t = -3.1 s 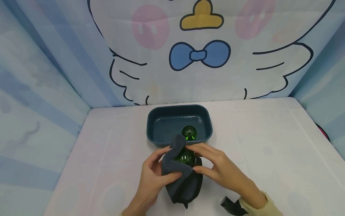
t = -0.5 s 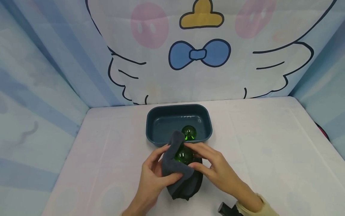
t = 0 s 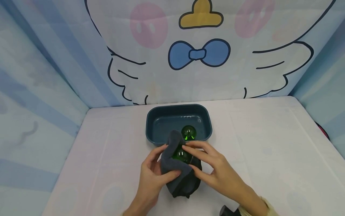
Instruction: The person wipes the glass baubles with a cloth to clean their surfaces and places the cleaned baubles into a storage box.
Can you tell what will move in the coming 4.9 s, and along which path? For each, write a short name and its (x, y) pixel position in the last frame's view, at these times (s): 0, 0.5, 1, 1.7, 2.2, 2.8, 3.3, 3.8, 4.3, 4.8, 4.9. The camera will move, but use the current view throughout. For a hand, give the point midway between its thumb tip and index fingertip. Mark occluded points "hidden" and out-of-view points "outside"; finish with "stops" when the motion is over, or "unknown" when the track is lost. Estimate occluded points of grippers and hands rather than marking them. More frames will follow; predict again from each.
right hand: (187, 157) (190, 156) (190, 154) (191, 151) (189, 153) (189, 149) (189, 154) (189, 150) (189, 151) stops

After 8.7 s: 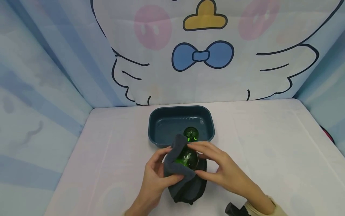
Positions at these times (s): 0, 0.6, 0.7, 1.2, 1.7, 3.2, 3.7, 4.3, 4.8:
dark grey cleaning cloth: (183, 173) (183, 172) (183, 172) (181, 171) (180, 173) (169, 179) (169, 182) stops
green glass bauble: (188, 157) (188, 156) (188, 157) (185, 157) (185, 157) (174, 132) stops
left hand: (180, 159) (180, 159) (180, 160) (177, 159) (177, 160) (165, 167) (164, 169) (164, 171) (166, 171)
right hand: (192, 159) (191, 155) (190, 155) (189, 153) (190, 153) (175, 129) (174, 129) (172, 129) (175, 126)

